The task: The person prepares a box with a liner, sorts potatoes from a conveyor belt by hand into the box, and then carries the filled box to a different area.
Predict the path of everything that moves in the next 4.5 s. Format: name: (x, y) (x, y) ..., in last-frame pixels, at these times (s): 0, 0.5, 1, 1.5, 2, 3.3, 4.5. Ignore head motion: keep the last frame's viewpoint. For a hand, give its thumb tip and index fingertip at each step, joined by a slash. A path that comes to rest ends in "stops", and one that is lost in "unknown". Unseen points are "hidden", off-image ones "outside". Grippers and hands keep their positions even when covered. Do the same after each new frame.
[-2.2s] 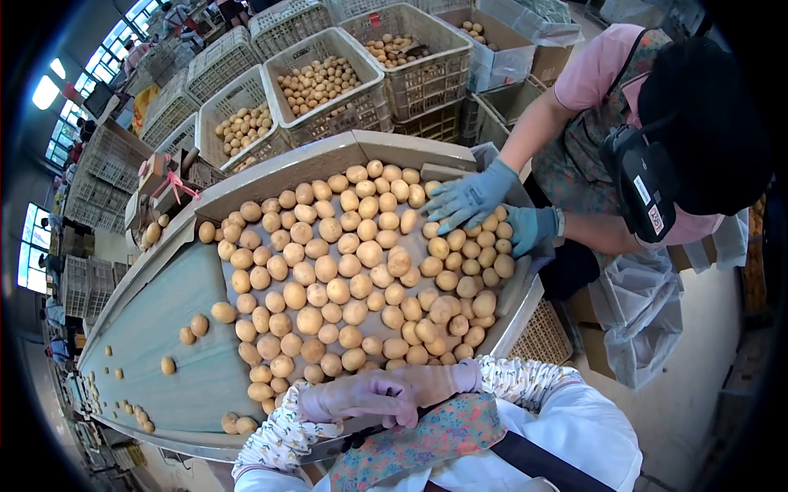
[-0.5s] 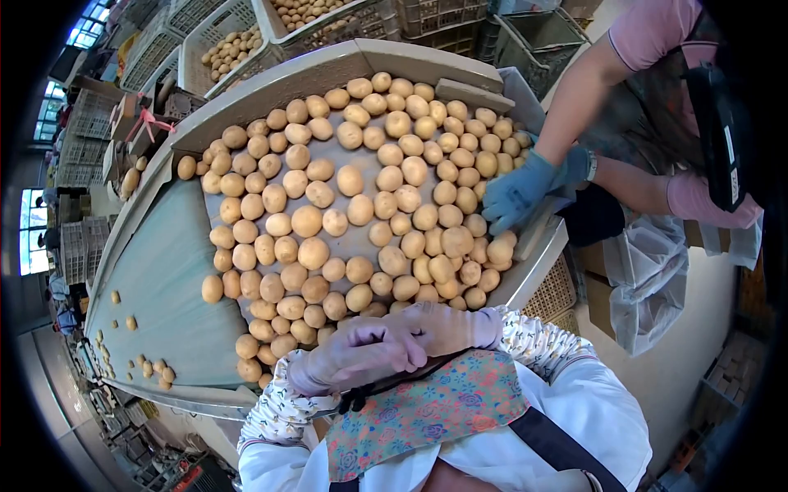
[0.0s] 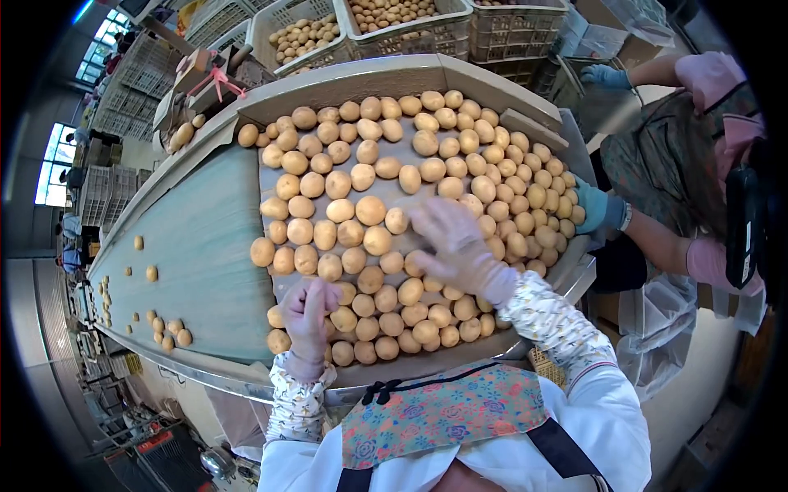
yellow potato: hidden hidden hidden hidden (268, 144) outside hidden
left hand: (323, 284)/(325, 302) (345, 294)/(340, 312) (259, 145)/(232, 133) (299, 252)/(285, 227) (290, 285)/(275, 262) (291, 277)/(289, 261) (203, 288)/(215, 294)
right hand: (431, 240)/(431, 208) (348, 157)/(343, 132) (425, 260)/(421, 223) (286, 152)/(277, 137) (259, 155)/(272, 133) (464, 30)/(470, 4) (389, 233)/(389, 195)

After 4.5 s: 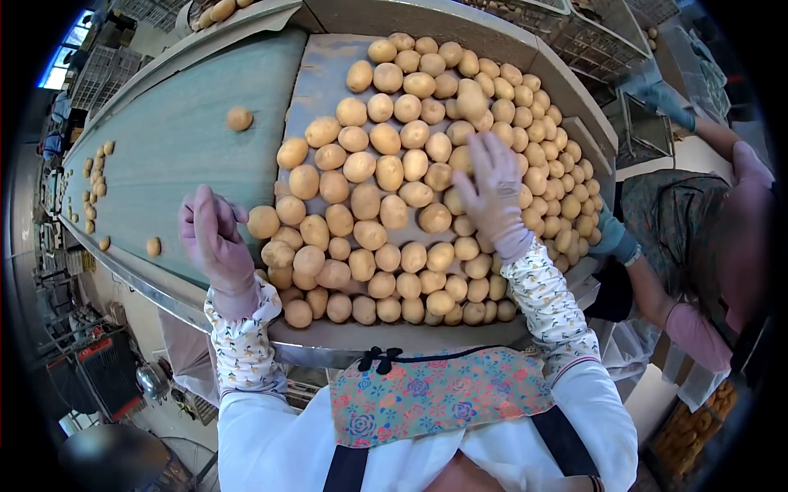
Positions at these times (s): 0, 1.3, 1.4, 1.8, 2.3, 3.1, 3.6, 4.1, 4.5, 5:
blemished potato: hidden (344, 255) (344, 255) (370, 206) (434, 163) hidden hidden hidden hidden hidden
left hand: (200, 190)/(213, 201) (290, 228)/(269, 215) (294, 218)/(278, 209) (322, 209)/(334, 222) (305, 195)/(312, 196) (209, 351)/(205, 344) (323, 204)/(310, 202) (318, 209)/(309, 229) (311, 205)/(303, 198) (279, 206)/(293, 232)
right hand: (442, 187)/(457, 147) (423, 237)/(433, 187) (421, 238)/(433, 187) (370, 220)/(350, 183) (465, 152)/(406, 144) (426, 236)/(425, 193) (462, 301)/(469, 257) (411, 216)/(419, 162) (429, 268)/(436, 221) (425, 251)/(437, 201)

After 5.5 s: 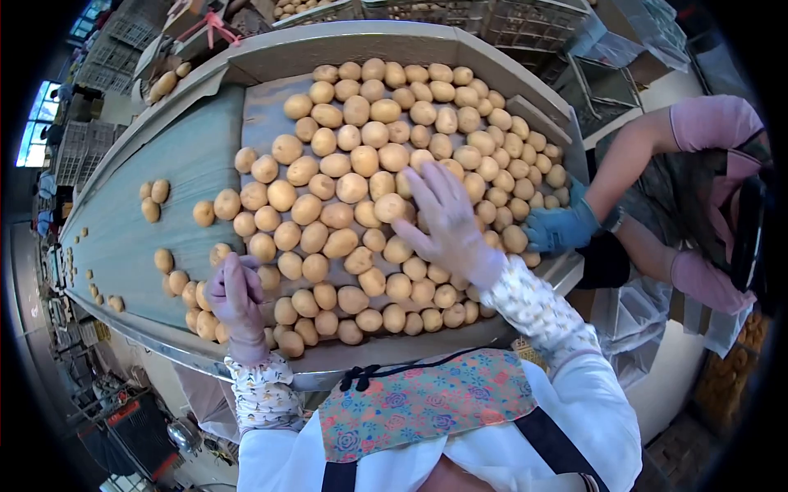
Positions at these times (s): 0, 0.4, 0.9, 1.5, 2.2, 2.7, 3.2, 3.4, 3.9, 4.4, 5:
blemished potato: hidden hidden hidden hidden hidden hidden (418, 259) (418, 259) (421, 240) (425, 213) hidden
left hand: (228, 258)/(250, 270) (231, 254)/(243, 267) (238, 256)/(248, 266) (175, 280)/(164, 254) (172, 292)/(163, 255) (176, 278)/(173, 249) (198, 263)/(209, 256) (208, 263)/(223, 275) (245, 255)/(254, 275) (244, 257)/(252, 278) (320, 312)/(306, 307)
right hand: (395, 235)/(404, 183) (373, 256)/(373, 241) (417, 152)/(422, 132) (332, 136)/(331, 91) (336, 269)/(325, 228) (366, 293)/(349, 257) (324, 302)/(308, 257) (347, 339)/(325, 311) (431, 245)/(425, 237) (407, 250)/(405, 204) (356, 197)/(358, 152)

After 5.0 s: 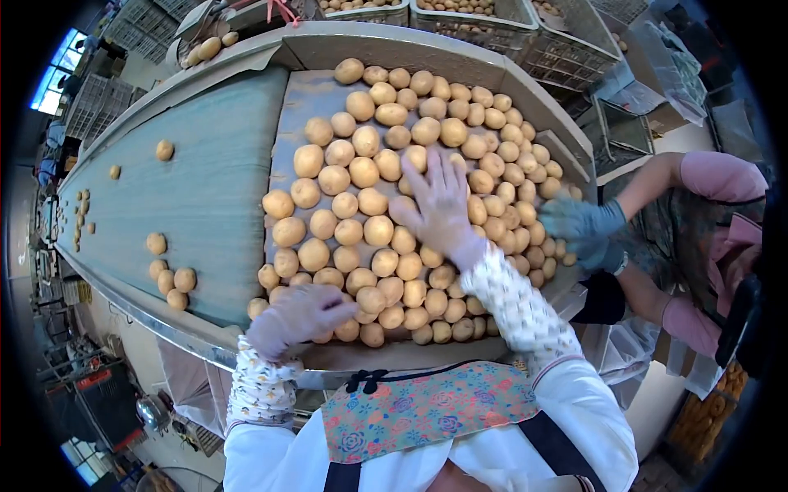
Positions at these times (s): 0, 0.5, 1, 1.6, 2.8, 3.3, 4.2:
left hand: (348, 309)/(332, 302) (414, 287)/(410, 263) (471, 342)/(458, 330) (451, 358)/(438, 345) (248, 234)/(241, 198) (361, 261)/(346, 209) (242, 222)/(255, 204)
right hand: (399, 202)/(409, 159) (428, 302)/(424, 263) (450, 283)/(455, 246) (443, 274)/(449, 239) (418, 267)/(426, 219) (432, 312)/(435, 266) (463, 247)/(465, 221)

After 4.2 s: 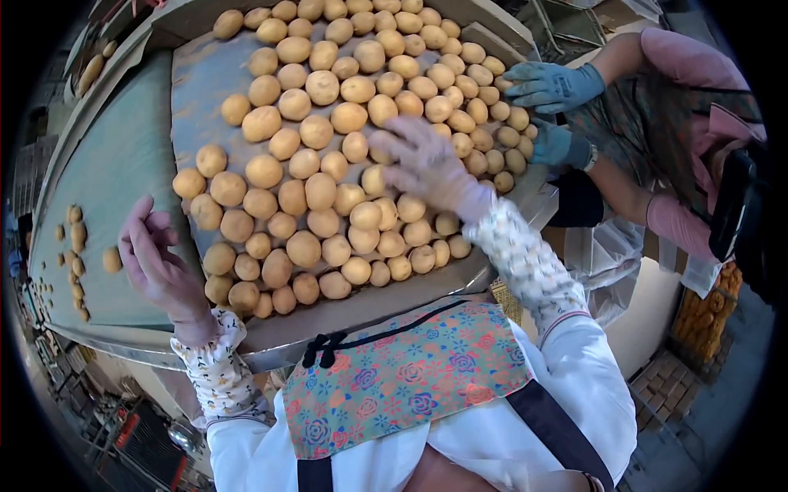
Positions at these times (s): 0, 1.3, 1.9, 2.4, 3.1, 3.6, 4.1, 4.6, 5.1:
plastic-lined cardboard box of potatoes: hidden hidden hidden (549, 131) (549, 131) (538, 135) (539, 159) (550, 256) (536, 339)
left hand: (138, 227)/(148, 202) (106, 240)/(105, 207) (135, 247)/(193, 175) (218, 267)/(281, 209) (524, 322)/(523, 324) (466, 183)/(472, 190) (471, 203)/(470, 221) (483, 299)/(482, 313) (493, 390)/(492, 398)
right hand: (394, 169)/(386, 138) (284, 248)/(257, 216) (227, 251)/(235, 247) (382, 242)/(412, 187) (537, 264)/(532, 261) (540, 168)/(534, 177) (540, 201)/(531, 209) (545, 287)/(537, 295) (535, 365)/(530, 371)

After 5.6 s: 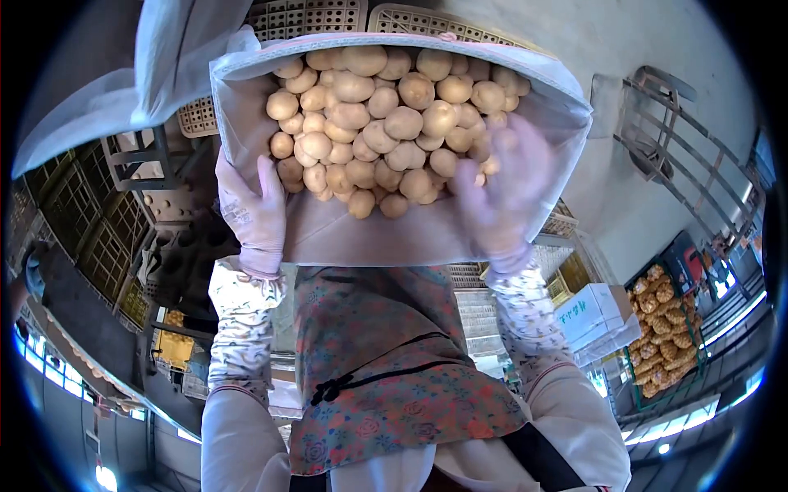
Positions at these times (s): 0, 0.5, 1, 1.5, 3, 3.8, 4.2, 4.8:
plastic-lined cardboard box of potatoes: (392, 145) (374, 149) (385, 145) (378, 146) (349, 155) (362, 150) (380, 149) (385, 148)
left hand: (265, 160)/(229, 142) (249, 161)/(233, 138) (249, 157)/(233, 138) (249, 157)/(232, 140) (241, 158)/(237, 140) (245, 157)/(240, 141) (244, 156)/(240, 144) (245, 156)/(243, 149)
right hand: (476, 152)/(502, 122) (457, 176)/(470, 156) (334, 188)/(326, 163) (375, 148)/(375, 105) (313, 246)/(302, 217) (361, 129)/(356, 98) (439, 192)/(458, 162) (342, 170)/(344, 147)

